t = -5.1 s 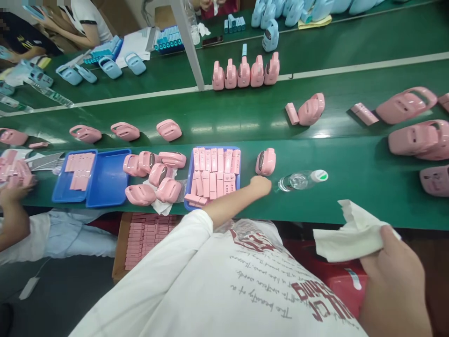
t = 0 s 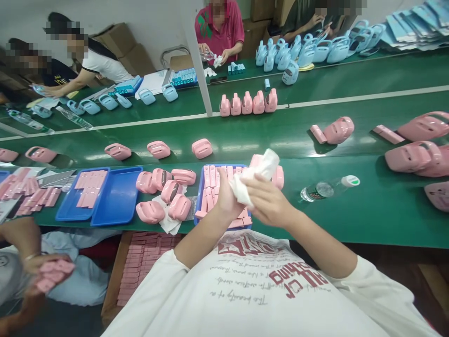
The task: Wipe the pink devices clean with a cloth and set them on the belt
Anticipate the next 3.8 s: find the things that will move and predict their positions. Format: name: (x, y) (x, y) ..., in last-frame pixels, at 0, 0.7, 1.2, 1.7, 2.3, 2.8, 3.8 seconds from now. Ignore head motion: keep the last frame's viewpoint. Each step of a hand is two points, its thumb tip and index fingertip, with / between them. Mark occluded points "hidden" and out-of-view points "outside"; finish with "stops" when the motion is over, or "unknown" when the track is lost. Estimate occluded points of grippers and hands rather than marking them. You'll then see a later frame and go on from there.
white cloth: (254, 178) (256, 155) (276, 205) (285, 204) (251, 192) (255, 192) (257, 194)
pink toy microphone: (255, 164) (245, 187) (236, 178) (236, 175) (235, 172) (238, 173) (244, 178)
left hand: (216, 167)/(257, 175) (242, 172)/(255, 175) (237, 172)/(248, 176) (234, 170)/(242, 171) (232, 169)/(241, 169) (235, 169)/(246, 166) (240, 172)/(248, 169)
right hand: (250, 204)/(241, 201) (255, 186)/(245, 181) (281, 187)/(285, 199) (277, 181)/(282, 175) (241, 182)/(250, 191) (261, 174)/(257, 186) (260, 181)/(261, 193)

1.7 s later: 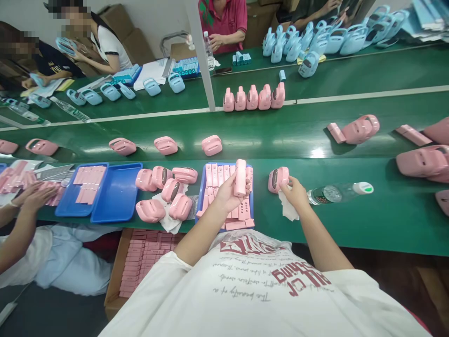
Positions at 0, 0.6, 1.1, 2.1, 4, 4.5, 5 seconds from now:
white cloth: (288, 207) (256, 197) (259, 197) (262, 200) (273, 166) (261, 176) (269, 177)
pink toy speaker with handle: (278, 180) (278, 180) (278, 180) (278, 180) (264, 142) (268, 140) (268, 140)
pink toy microphone: (240, 178) (239, 175) (243, 175) (248, 181) (258, 142) stops
pink toy speaker with handle: (212, 145) (212, 145) (212, 145) (212, 145) (220, 148) (171, 161) (173, 163)
left hand: (238, 173)/(247, 174) (236, 172)/(245, 172) (239, 171)/(250, 169) (244, 174)/(253, 171) (216, 147)/(217, 147) (167, 156)/(170, 154) unknown
right hand: (281, 183)/(287, 177) (245, 187)/(254, 196) (267, 179)/(262, 190) (266, 186)/(266, 198) (265, 153)/(270, 146) (264, 169)/(264, 163) (276, 169)/(273, 163)

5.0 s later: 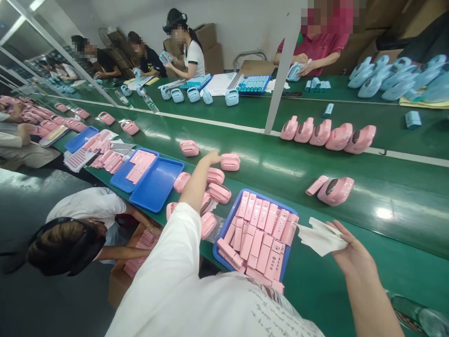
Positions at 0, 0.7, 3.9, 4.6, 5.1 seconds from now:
white cloth: (321, 237) (383, 254) hidden hidden (413, 284)
clear plastic bottle: (417, 316) (417, 316) hidden hidden (393, 316)
pink toy speaker with handle: (230, 162) (257, 189) (240, 266) (246, 216) (279, 243)
right hand: (338, 234)/(333, 223) (398, 262)/(396, 242) unknown

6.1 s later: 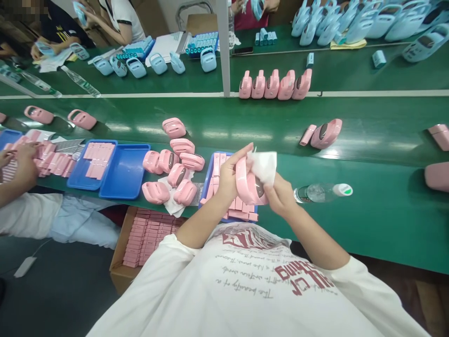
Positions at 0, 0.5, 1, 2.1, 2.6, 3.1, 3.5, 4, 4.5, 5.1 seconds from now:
white cloth: (264, 167) (311, 197) (377, 182) (441, 213) (407, 209) (378, 205) (410, 189) (384, 186) (268, 177) (282, 178)
clear plastic bottle: (321, 193) (321, 193) (321, 193) (383, 202) (383, 214) (383, 227) (345, 200) (344, 196) stops
pink toy speaker with handle: (250, 182) (277, 166) (280, 172) (284, 170) stops
pink toy microphone: hidden hidden hidden hidden (272, 205) (274, 195) (276, 185) (275, 198) (270, 193) (265, 186)
left hand: (253, 160)/(252, 146) (285, 151)/(291, 143) (280, 166)/(293, 158) (274, 200)/(277, 201) (280, 218)/(285, 218) (275, 205)/(279, 201) (268, 192)/(268, 187) (268, 211)/(265, 183) unknown
right hand: (266, 189)/(251, 175) (345, 194)/(324, 177) (365, 195)/(363, 185) (441, 212)/(417, 195) unknown

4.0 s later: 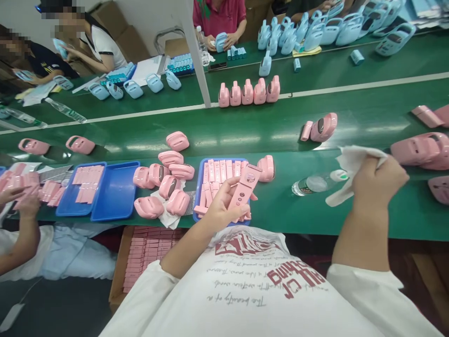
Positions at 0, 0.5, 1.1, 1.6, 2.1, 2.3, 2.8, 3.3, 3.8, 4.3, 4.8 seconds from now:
white cloth: (351, 168) (243, 174) (258, 174) (277, 160) (240, 228) (261, 190) (240, 211) (278, 181) (271, 178) (250, 145) (263, 144)
pink toy speaker with handle: (266, 168) (266, 168) (266, 168) (266, 168) (266, 168) (266, 168) (266, 168) (266, 168) (263, 164) (245, 134) (249, 135)
pink toy microphone: (244, 190) (240, 185) (235, 179) (243, 185) (228, 168) (226, 166) (226, 172) (227, 177) (232, 160) (230, 142) (238, 142)
right hand: (361, 161)/(354, 163) (246, 192)/(234, 173) (267, 176)/(257, 169) (292, 159)/(274, 159) (246, 233)/(231, 223) (271, 182)/(264, 190) (249, 221)/(235, 219) (278, 169)/(278, 172) (265, 164)/(269, 166) (246, 134)/(248, 137) (269, 134)/(271, 138)

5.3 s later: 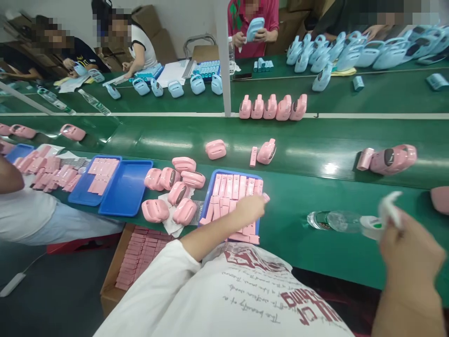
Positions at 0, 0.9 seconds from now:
white cloth: (307, 180) (359, 214)
left hand: (256, 207)/(261, 202) (275, 219)/(276, 219)

